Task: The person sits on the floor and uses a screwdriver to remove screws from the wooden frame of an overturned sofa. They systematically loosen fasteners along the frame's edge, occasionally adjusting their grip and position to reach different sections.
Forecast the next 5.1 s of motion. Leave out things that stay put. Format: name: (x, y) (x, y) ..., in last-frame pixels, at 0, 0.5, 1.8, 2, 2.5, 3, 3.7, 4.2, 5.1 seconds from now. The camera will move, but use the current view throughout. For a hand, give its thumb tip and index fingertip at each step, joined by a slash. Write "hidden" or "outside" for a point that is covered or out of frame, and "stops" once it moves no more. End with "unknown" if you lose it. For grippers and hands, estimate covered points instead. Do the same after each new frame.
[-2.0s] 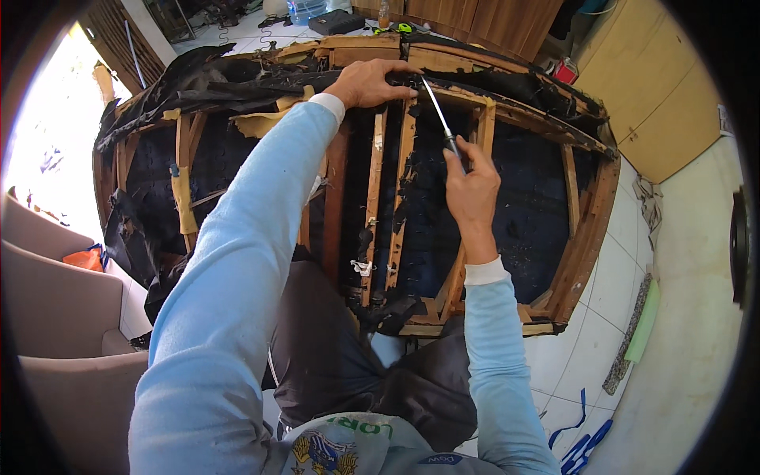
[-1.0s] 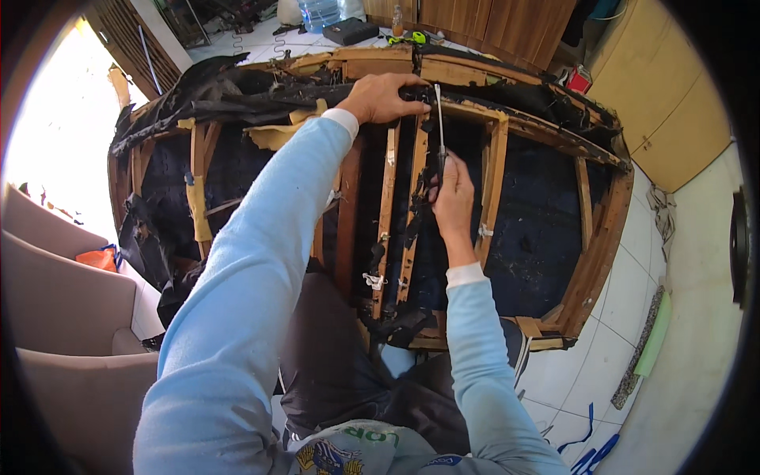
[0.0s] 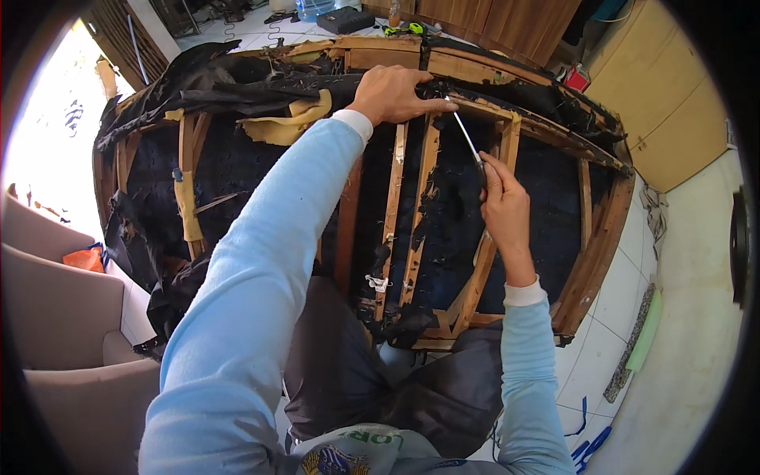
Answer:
black-handled screwdriver: (477, 157) (463, 139) (455, 156) (453, 153) (456, 150) (460, 151) (458, 158) (451, 160) (454, 154)
left hand: (454, 113)/(423, 80) (452, 112)/(423, 78) (441, 90)/(428, 80) (453, 112)/(424, 79) (455, 113)/(427, 79) (451, 112)/(424, 78) (457, 118)/(425, 81) (457, 120)/(423, 80) (456, 108)/(421, 78)
right hand: (488, 172)/(480, 163) (472, 148)/(462, 141) (458, 172)/(463, 153) (454, 171)/(459, 154) (455, 167)/(461, 149) (455, 169)/(459, 172) (454, 176)/(455, 176) (454, 178)/(443, 179) (459, 165)/(443, 168)

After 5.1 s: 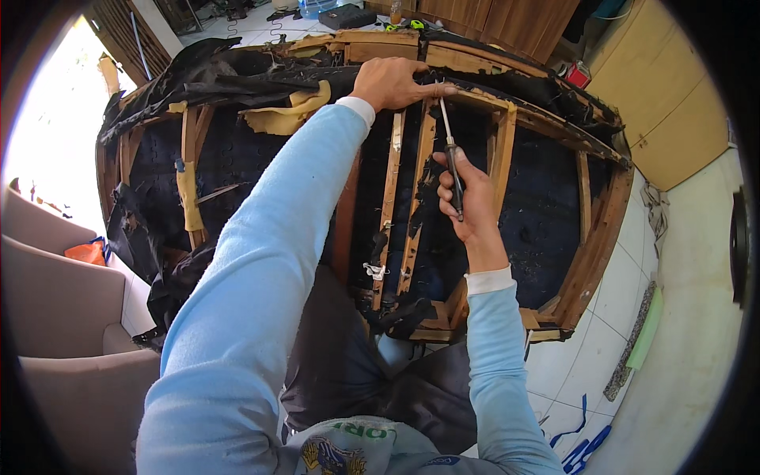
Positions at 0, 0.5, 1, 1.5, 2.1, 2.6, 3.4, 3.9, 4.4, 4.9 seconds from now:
black-handled screwdriver: (450, 142) (456, 143) (489, 184) (458, 187) (457, 162) (432, 175) (453, 158) stops
left hand: (452, 98)/(418, 70) (454, 97)/(418, 70) (434, 78)/(425, 70) (423, 109)/(410, 104) (391, 141)/(370, 139) (385, 85)/(392, 88) (414, 110)/(393, 129) (424, 112)/(396, 131) stops
right hand: (455, 153)/(439, 157) (466, 151)/(452, 165) (488, 192)/(473, 196) (455, 200)/(447, 206) (456, 182)/(467, 164) (437, 199)/(433, 182) (454, 177)/(461, 159) (460, 170)/(456, 162) (458, 164)/(446, 160) (452, 161)/(440, 165)

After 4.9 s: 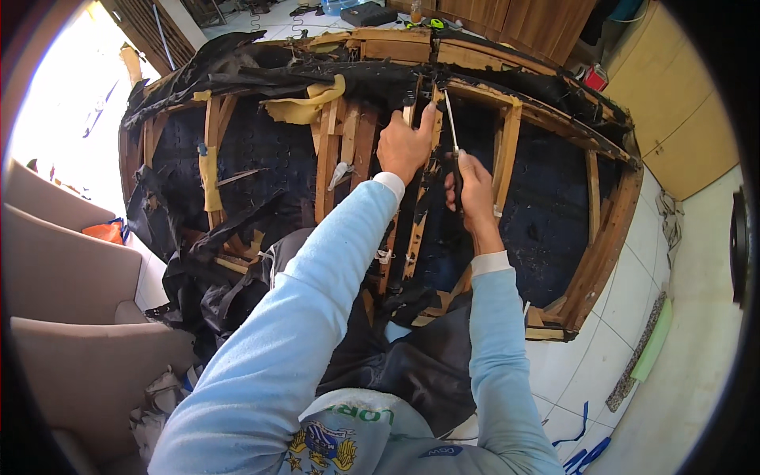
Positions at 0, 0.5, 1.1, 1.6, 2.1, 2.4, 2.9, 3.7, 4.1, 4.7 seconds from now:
black-handled screwdriver: (456, 148) (468, 150) (442, 172) (496, 129) (500, 116) (502, 111) (503, 105) (534, 132) (472, 155) (466, 146)
left hand: (433, 108)/(406, 122) (433, 108)/(408, 124) (378, 70)/(390, 72) (445, 121)/(391, 102) (444, 122)/(395, 104) stops
right hand: (458, 153)/(448, 158) (481, 150)/(457, 155) (454, 177)/(440, 181) (505, 145)/(506, 126) (514, 129)/(511, 112) (513, 118)/(510, 102) (510, 110)/(521, 104) (535, 136)/(500, 143) (471, 166)/(479, 156) (464, 155)/(465, 149)

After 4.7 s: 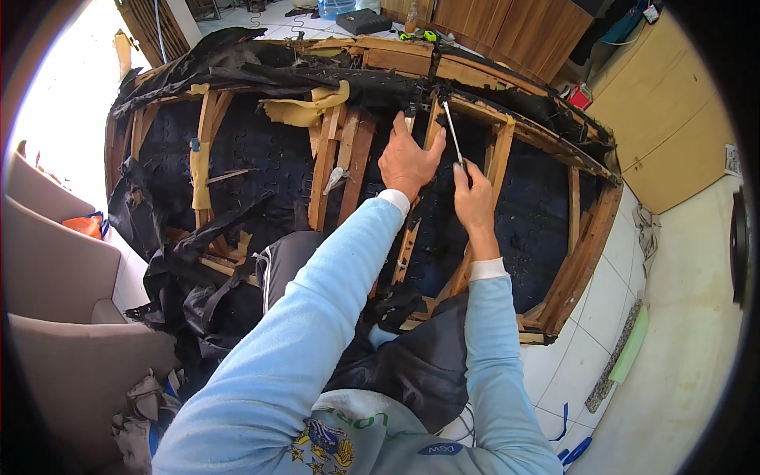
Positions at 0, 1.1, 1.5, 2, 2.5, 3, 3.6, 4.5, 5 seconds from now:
black-handled screwdriver: (460, 157) (448, 160) (447, 154) (451, 154) (457, 153) (486, 156) (454, 167) (455, 148) (449, 150)
right hand: (457, 165)/(458, 159) (445, 170)/(447, 169) (447, 166)/(440, 169) (449, 162)/(449, 170) (461, 157)/(460, 164) (488, 160)/(462, 166) (455, 182)/(445, 178) (457, 165)/(462, 151) (445, 168)/(455, 152)

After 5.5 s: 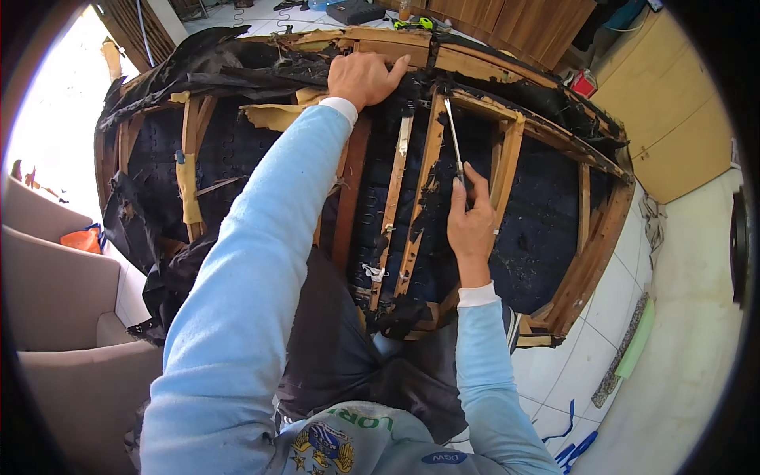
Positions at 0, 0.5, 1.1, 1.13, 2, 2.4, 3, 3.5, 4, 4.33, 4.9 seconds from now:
black-handled screwdriver: (458, 162) (473, 156) (476, 153) (474, 155) (460, 154) (457, 154) (464, 156) (457, 159) (476, 158) (484, 158) (456, 163)
left hand: (407, 60)/(384, 67) (410, 61)/(390, 66) (408, 61)/(392, 66) (409, 60)/(393, 65) (407, 60)/(390, 65) (407, 61)/(389, 66) (408, 61)/(392, 63) (406, 60)/(392, 63) (409, 62)/(392, 63) (434, 93)/(424, 61) (447, 81)/(441, 79)
right hand: (460, 182)/(467, 165) (475, 173)/(480, 159) (483, 166)/(478, 158) (484, 165)/(477, 159) (462, 170)/(470, 153) (457, 170)/(466, 161) (472, 177)/(462, 174) (462, 171)/(453, 174) (466, 169)/(471, 168) (481, 174)/(487, 169) (454, 182)/(465, 165)

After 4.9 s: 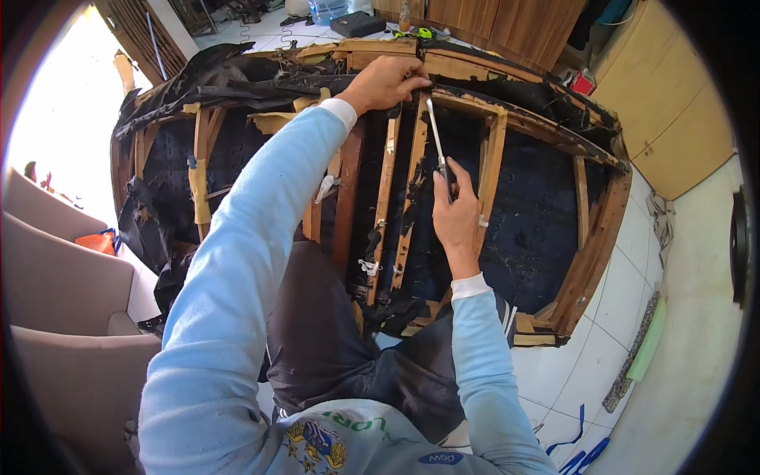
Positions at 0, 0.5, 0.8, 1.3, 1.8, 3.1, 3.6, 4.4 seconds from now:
black-handled screwdriver: (441, 158) (444, 153) (443, 152) (446, 153) (455, 149) (441, 145) (464, 151) (445, 147)
left hand: (427, 83)/(423, 81) (421, 82)/(416, 81) (422, 82)/(417, 81) (423, 82)/(418, 80) (418, 61)/(411, 62) (410, 61)/(402, 60) (432, 107)/(444, 93) (420, 85)/(420, 79)
right hand: (439, 176)/(450, 161) (442, 177)/(451, 153) (443, 178)/(450, 152) (446, 178)/(455, 155) (457, 169)/(462, 147) (453, 146)/(430, 164) (463, 167)/(470, 160) (449, 174)/(454, 149)

